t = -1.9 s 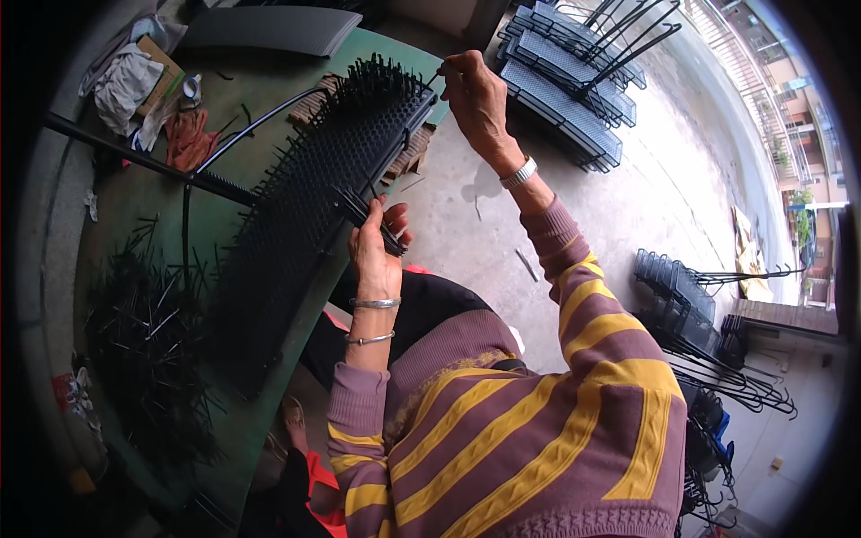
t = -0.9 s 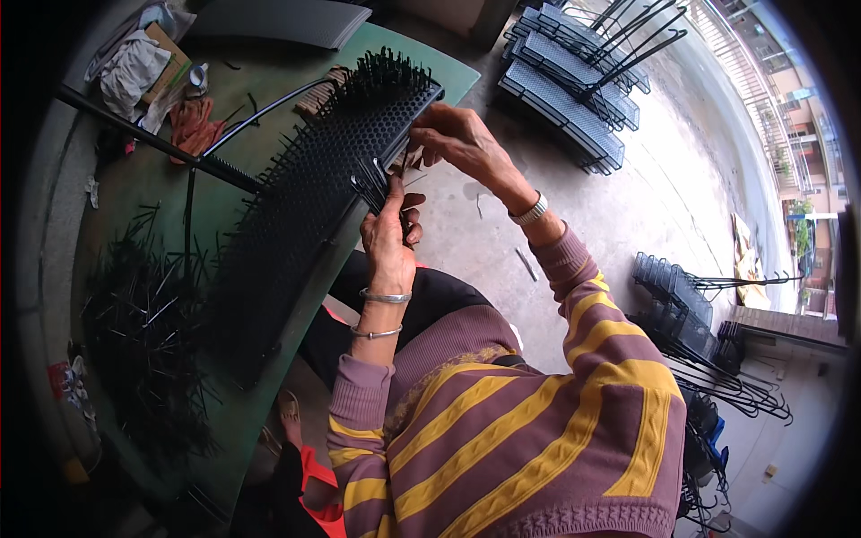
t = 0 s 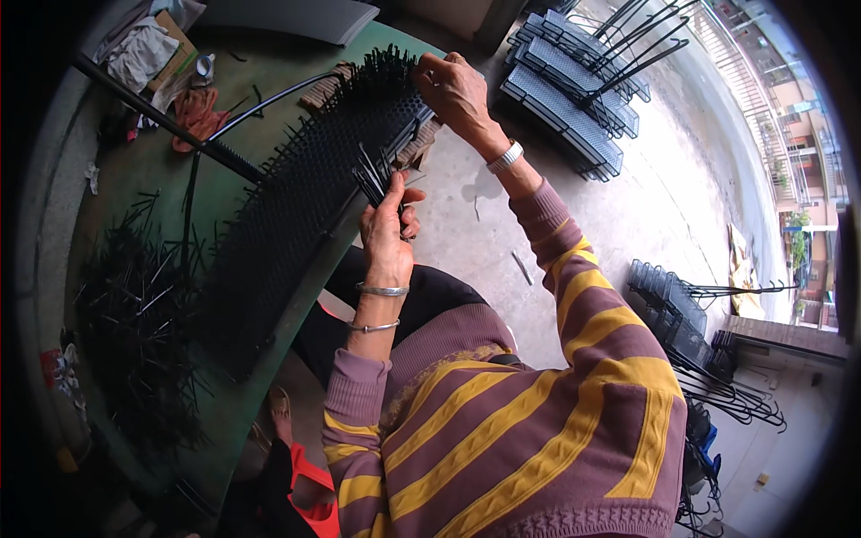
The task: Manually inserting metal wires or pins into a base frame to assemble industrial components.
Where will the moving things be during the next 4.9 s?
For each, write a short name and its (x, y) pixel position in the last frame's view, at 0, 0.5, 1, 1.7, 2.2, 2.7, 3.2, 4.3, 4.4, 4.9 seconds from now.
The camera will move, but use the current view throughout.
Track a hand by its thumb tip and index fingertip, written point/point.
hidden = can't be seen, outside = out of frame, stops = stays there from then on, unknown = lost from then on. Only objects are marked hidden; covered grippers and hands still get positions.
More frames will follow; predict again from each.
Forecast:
bundle of black pins: (381, 184) (387, 187) (396, 187) (380, 202) (376, 193) stops
black pin: hidden hidden (417, 145) (436, 80) (432, 81) (430, 81) hidden (434, 83) (432, 82) hidden
left hand: (396, 172)/(405, 172) (401, 172)/(414, 170) (416, 174)/(427, 176) (382, 178)/(395, 177) (382, 179)/(394, 180) (388, 178)/(399, 181) (395, 177)/(404, 180) (387, 182)/(397, 185) stops
right hand: (418, 76)/(417, 73) (415, 77)/(422, 71) (413, 149)/(415, 156) (446, 66)/(450, 65) (435, 59)/(436, 59) (430, 57)/(431, 60) (426, 79)/(421, 73) (444, 73)/(443, 71) (441, 72)/(442, 71) (438, 69)/(440, 68)

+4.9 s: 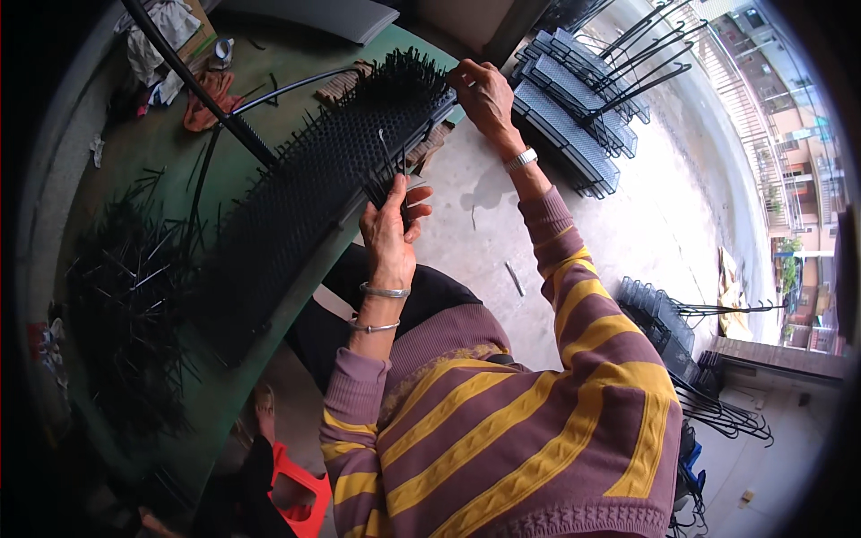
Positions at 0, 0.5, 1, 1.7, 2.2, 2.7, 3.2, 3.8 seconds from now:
bundle of black pins: (386, 184) (377, 189) (355, 195) (372, 197) (364, 197) (368, 193) (364, 192) (361, 193)
left hand: (399, 175)/(407, 182) (396, 175)/(399, 180) (370, 180)/(381, 185) (382, 186)/(391, 186) (376, 184)/(388, 183) (382, 184)/(393, 185) (378, 182)/(391, 184) (374, 182)/(388, 182)
right hand: (455, 76)/(456, 75) (400, 158)/(399, 157) (403, 105)/(403, 108) (388, 72)/(389, 75) (382, 66)/(380, 70) (367, 67)/(366, 69) (366, 84)/(363, 81) (365, 78)/(366, 79)

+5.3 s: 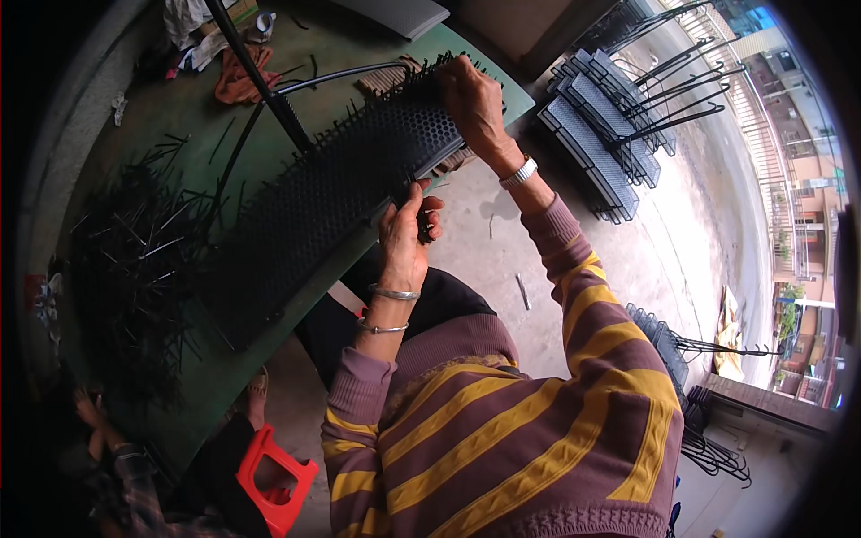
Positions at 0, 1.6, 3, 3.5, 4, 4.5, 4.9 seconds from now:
right hand: (444, 74)/(444, 70) (464, 80)/(461, 79) (438, 83)/(431, 77) (438, 88)/(433, 79) (437, 85)/(421, 71) (431, 115)/(429, 101) (430, 152)/(431, 160)

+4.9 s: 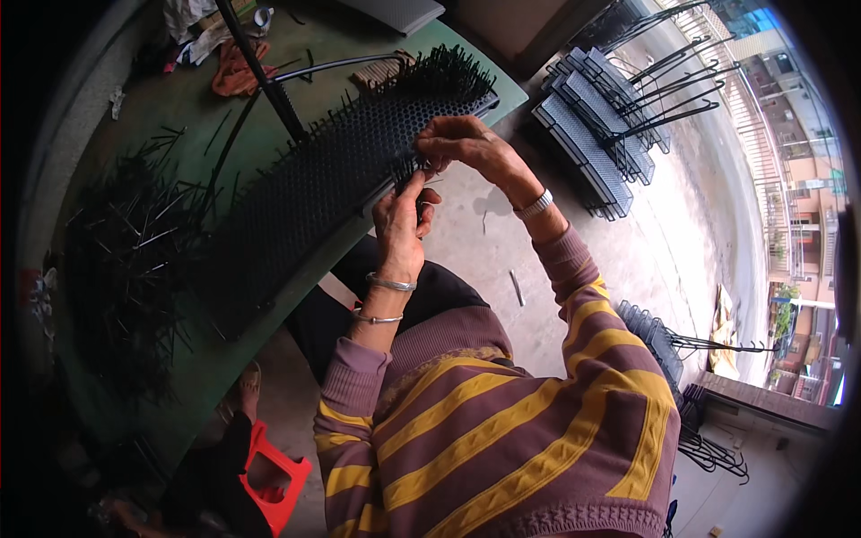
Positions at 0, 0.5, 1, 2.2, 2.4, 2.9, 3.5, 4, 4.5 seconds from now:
left hand: (421, 171)/(429, 179) (404, 166)/(416, 171) (406, 168)/(423, 174) (416, 174)/(424, 181) stops
right hand: (422, 142)/(424, 150) (472, 86)/(473, 88) (462, 63)/(463, 65) (455, 68)/(451, 68) (446, 62)/(442, 62) (449, 65)/(442, 65) (449, 60)/(450, 64) (444, 63)/(439, 65) (436, 63)/(438, 66)

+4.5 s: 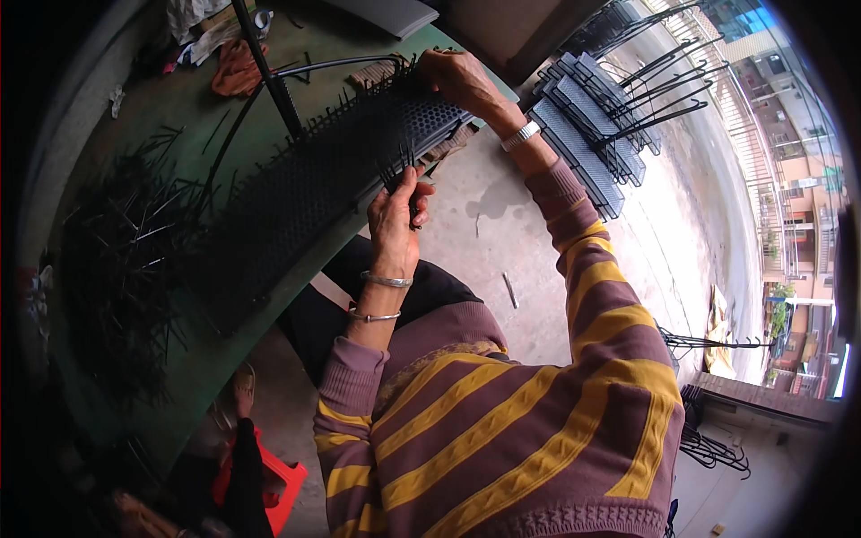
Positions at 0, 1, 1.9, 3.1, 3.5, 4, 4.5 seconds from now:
bundle of black pins: (398, 174) (385, 181) (384, 175) (378, 172) (389, 176) (387, 177) (386, 183)
left hand: (410, 166)/(420, 172) (396, 167)/(406, 171) (397, 165)/(410, 169) (391, 162)/(400, 164) (407, 163)/(412, 169) (398, 165)/(413, 171) (392, 171)/(407, 175)
right hand: (430, 65)/(432, 68) (419, 116)/(419, 116) (393, 58)/(390, 53) (399, 79)/(399, 64) (405, 143)/(402, 144) (424, 73)/(424, 67) (408, 74)/(404, 69)

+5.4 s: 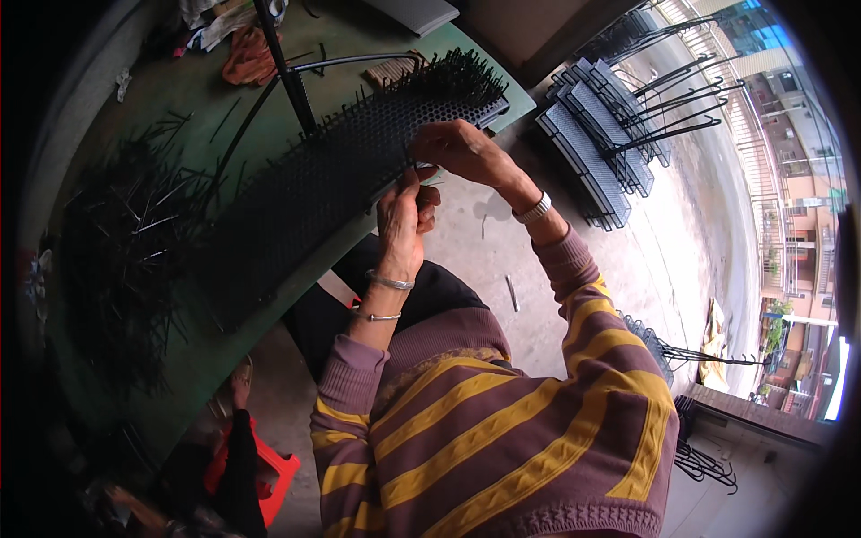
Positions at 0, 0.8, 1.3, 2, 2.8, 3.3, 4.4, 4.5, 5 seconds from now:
bundle of black pins: (404, 176) (406, 175) (407, 174) (405, 172) (414, 178) (411, 179) (420, 176) stops
left hand: (414, 166)/(434, 173) (417, 172)/(432, 178) (417, 169)/(432, 177) (417, 168)/(433, 172) (426, 170)/(445, 181) (418, 170)/(445, 186) (433, 174)/(455, 191) stops
right hand: (424, 150)/(415, 150) (449, 60)/(450, 58) (435, 72)/(427, 69) (430, 80)/(433, 77) (432, 152)/(426, 155) (470, 73)/(466, 71) (451, 73)/(438, 67) (448, 74)/(437, 69) (446, 89)/(437, 77)

